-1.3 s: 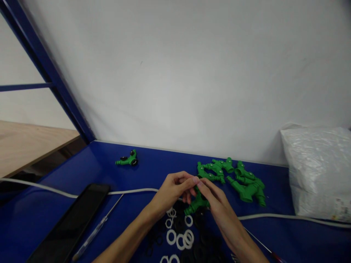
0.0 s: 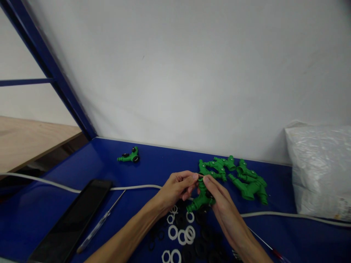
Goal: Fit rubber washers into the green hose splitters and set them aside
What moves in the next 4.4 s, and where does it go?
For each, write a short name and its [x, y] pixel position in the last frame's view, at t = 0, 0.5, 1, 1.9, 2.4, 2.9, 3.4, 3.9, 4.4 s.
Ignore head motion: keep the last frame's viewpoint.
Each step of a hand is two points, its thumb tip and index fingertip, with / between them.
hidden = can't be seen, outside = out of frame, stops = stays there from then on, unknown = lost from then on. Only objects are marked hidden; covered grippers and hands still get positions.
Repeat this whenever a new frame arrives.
green hose splitter with black knobs: [201, 198] [201, 197] [210, 186] [204, 182] [199, 188] [202, 186] [204, 185] [199, 189] [201, 188]
thin black rubber O-ring: hidden hidden hidden hidden [152, 224] hidden hidden hidden [201, 173]
left hand: [199, 173]/[199, 186] [199, 172]/[197, 187] [201, 179]/[202, 175] [199, 182]/[199, 175] [163, 228]/[165, 221] [180, 195]/[178, 192] [205, 171]/[204, 171] [203, 173]/[204, 175] [202, 170]/[204, 177]
right hand: [204, 178]/[197, 178] [203, 180]/[195, 181] [219, 168]/[209, 172] [194, 185]/[194, 176] [194, 186]/[191, 177] unknown

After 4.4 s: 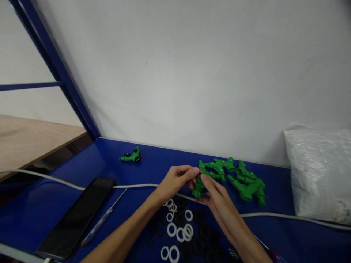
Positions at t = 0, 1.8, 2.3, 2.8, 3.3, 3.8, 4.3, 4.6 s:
left hand: [200, 170]/[202, 177] [201, 175]/[200, 180] [200, 176]/[196, 181] [202, 178]/[196, 182] [202, 178]/[200, 181] [200, 175]/[201, 178] [200, 172]/[202, 173] [202, 174]/[205, 175]

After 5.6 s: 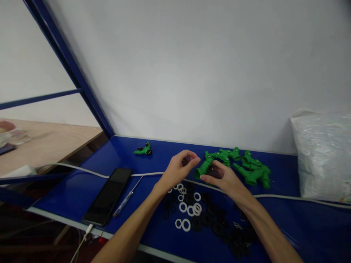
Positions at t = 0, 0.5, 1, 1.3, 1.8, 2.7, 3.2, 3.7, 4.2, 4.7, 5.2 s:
green hose splitter with black knobs: [206, 167] [211, 168] [215, 164] [214, 159] [210, 161] [211, 160] [209, 160] [209, 160] [211, 159] [209, 159] [207, 163]
white washer: hidden hidden [198, 167] [199, 150] [199, 155] [206, 162] [203, 161] [204, 161] [209, 164] stops
left hand: [200, 161]/[199, 163] [204, 216]/[201, 212] [200, 161]/[199, 163] [198, 149]/[199, 147] [199, 153]/[201, 152] [206, 159]/[204, 157] [205, 160]/[205, 158] [204, 160]/[204, 158] [206, 162]/[207, 160] [206, 166]/[207, 161] [190, 149]/[187, 161]
right hand: [200, 176]/[203, 169] [213, 162]/[208, 163] [221, 156]/[213, 160] [220, 154]/[213, 157] [213, 159]/[209, 156] [211, 161]/[206, 163] [209, 161]/[205, 162] [209, 160]/[205, 159] [206, 162]/[214, 152] [205, 164]/[213, 151] [206, 162]/[210, 152]

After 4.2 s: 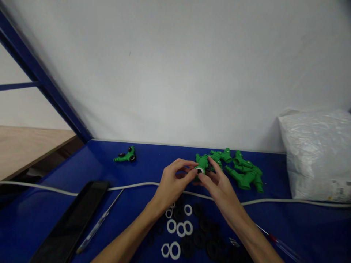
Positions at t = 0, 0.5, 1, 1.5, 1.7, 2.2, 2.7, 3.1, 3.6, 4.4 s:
green hose splitter with black knobs: [202, 165] [201, 166] [199, 170] [194, 171] [194, 174] [193, 174] [192, 172] [191, 167] stops
white washer: [200, 171] [200, 174] [201, 173] [196, 176] [195, 179] [195, 180] hidden hidden hidden hidden
left hand: [198, 170]/[198, 167] [198, 175]/[199, 168] [179, 155]/[176, 169] [188, 161]/[189, 156] [192, 162]/[196, 160] [191, 163]/[195, 161] [189, 162]/[191, 159] [189, 160]/[193, 159] [188, 162]/[190, 161] [188, 162]/[189, 158]
right hand: [197, 170]/[206, 156] [196, 173]/[204, 155] [197, 170]/[202, 156] [193, 174]/[193, 157] [192, 177]/[190, 159] [191, 177]/[189, 160] [192, 176]/[190, 159] [194, 172]/[195, 162] [193, 174]/[192, 162] [197, 172]/[194, 160]

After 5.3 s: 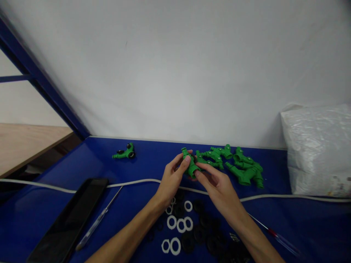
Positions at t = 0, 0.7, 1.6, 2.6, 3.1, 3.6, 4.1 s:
green hose splitter with black knobs: [190, 164] [196, 164] [195, 165] [194, 161] [196, 165] [194, 174] [192, 176]
white washer: hidden hidden hidden hidden [199, 168] [195, 179] [194, 177]
left hand: [191, 156]/[193, 151] [203, 174]/[200, 154] [199, 172]/[195, 160] [195, 165]/[189, 151] [195, 163]/[188, 151] [196, 162]/[200, 160] [197, 163]/[200, 162]
right hand: [194, 170]/[190, 165] [204, 164]/[203, 168] [203, 163]/[201, 158] [200, 165]/[203, 166] [200, 167]/[205, 170] [191, 175]/[190, 169] [192, 174]/[193, 172]

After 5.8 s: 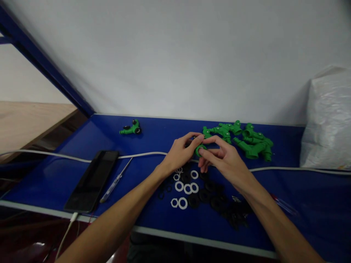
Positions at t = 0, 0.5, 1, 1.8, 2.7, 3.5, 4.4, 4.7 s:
green hose splitter with black knobs: [200, 149] [199, 150] [183, 135] [189, 141] [191, 143] stops
white washer: [201, 150] [200, 152] [184, 133] [191, 139] hidden hidden hidden hidden
left hand: [202, 138]/[204, 139] [202, 137]/[204, 139] [182, 122]/[189, 124] [192, 126]/[193, 127] [189, 126]/[195, 131] [190, 128]/[195, 132] [188, 127]/[192, 131] [188, 127]/[193, 131]
right hand: [198, 150]/[201, 146] [197, 150]/[199, 145] [191, 161]/[186, 159] [198, 152]/[199, 142] [201, 147]/[201, 141] [198, 151]/[198, 139] stops

